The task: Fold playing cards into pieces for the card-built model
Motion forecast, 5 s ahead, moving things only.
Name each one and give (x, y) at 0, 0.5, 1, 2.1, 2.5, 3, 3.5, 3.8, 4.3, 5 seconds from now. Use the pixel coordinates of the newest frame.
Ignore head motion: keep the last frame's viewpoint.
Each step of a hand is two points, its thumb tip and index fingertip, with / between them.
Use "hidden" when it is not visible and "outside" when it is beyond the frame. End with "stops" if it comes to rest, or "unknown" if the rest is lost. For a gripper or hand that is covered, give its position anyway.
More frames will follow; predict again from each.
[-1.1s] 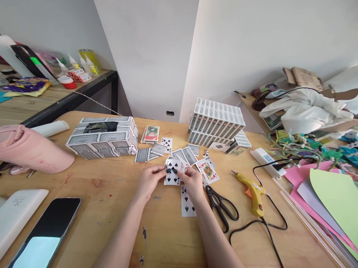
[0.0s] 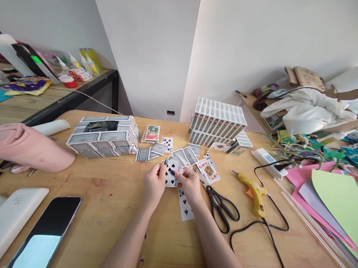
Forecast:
spade-faced playing cards held together: (172, 173) (176, 170) (175, 166) (181, 167) (182, 168) (180, 167) (177, 166) (177, 165) (175, 165) (175, 169)
left hand: (164, 165)/(163, 177) (171, 170)/(169, 177) (169, 169)/(168, 173) (174, 175)/(177, 171) (175, 176)/(178, 172) (172, 174)/(175, 172) (171, 173)/(174, 174) (172, 173)/(174, 173) (170, 171)/(171, 175) (171, 172)/(172, 176)
right hand: (175, 172)/(183, 180) (181, 169)/(186, 176) (183, 168)/(178, 169) (186, 168)/(184, 162) (188, 166)/(184, 166) (187, 167)/(184, 165) (184, 169)/(180, 168) (183, 170)/(182, 164) (185, 166)/(180, 165) (182, 167)/(175, 172)

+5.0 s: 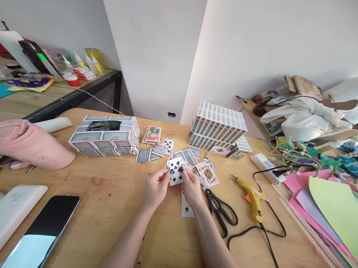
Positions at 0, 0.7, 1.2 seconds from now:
spade-faced playing cards held together: (175, 171) (164, 178) (165, 178)
left hand: (171, 174)/(172, 178) (174, 172)/(174, 169) (171, 169)/(172, 167)
right hand: (182, 169)/(175, 174) (171, 176)/(170, 187) (171, 174)/(167, 185)

